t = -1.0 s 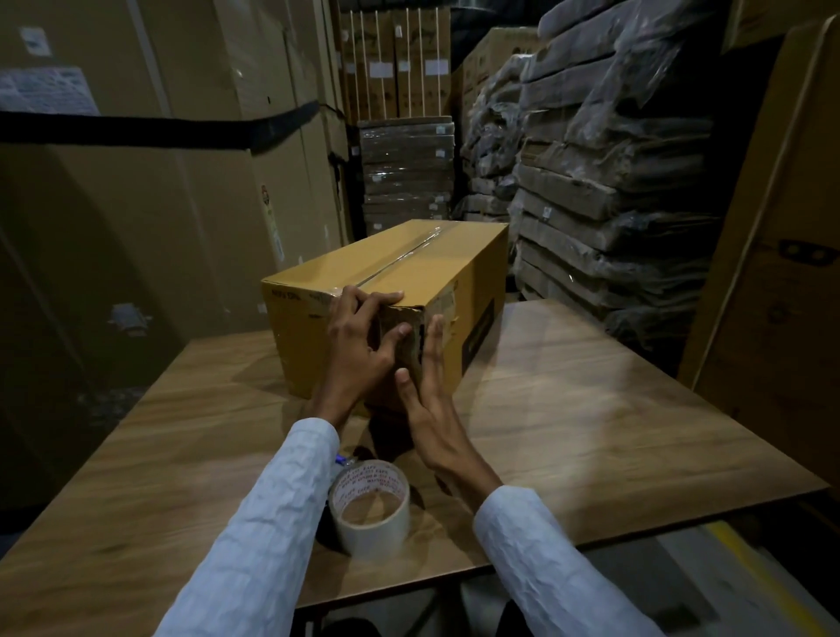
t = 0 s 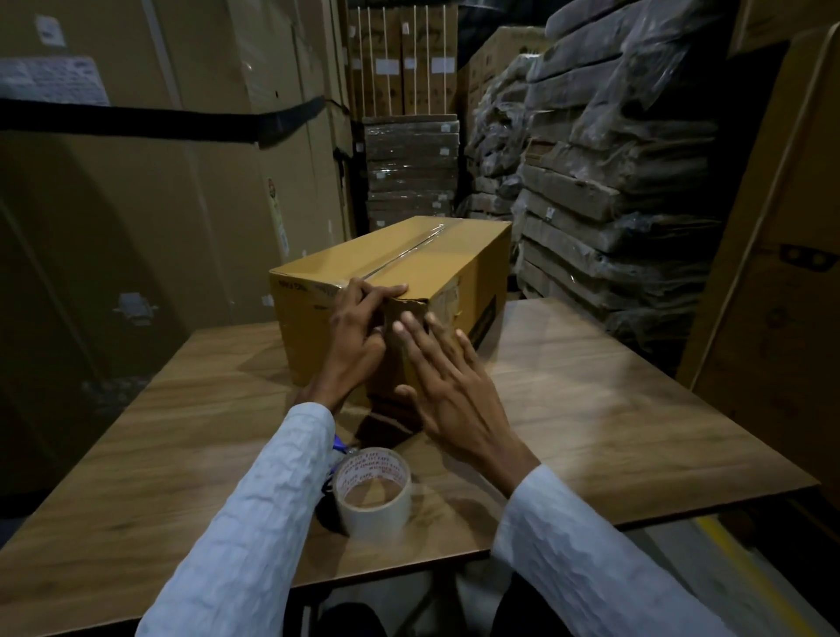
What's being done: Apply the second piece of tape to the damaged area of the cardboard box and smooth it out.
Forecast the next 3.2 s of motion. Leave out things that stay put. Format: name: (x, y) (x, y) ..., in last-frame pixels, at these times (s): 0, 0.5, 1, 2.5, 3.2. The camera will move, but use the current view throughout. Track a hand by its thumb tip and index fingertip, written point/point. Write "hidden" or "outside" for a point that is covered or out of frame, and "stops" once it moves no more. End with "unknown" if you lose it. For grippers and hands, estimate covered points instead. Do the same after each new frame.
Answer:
yellow-brown cardboard box: (398, 302) (398, 302) (397, 303) (394, 325) (395, 331)
left hand: (377, 326)/(402, 287) (376, 326)/(401, 289) (374, 305)/(383, 281) (358, 288)/(338, 283) (365, 308)/(339, 293)
right hand: (405, 382)/(410, 325) (421, 383)/(416, 353) (408, 356)/(445, 311) (453, 314)/(490, 277) (466, 316)/(498, 280)

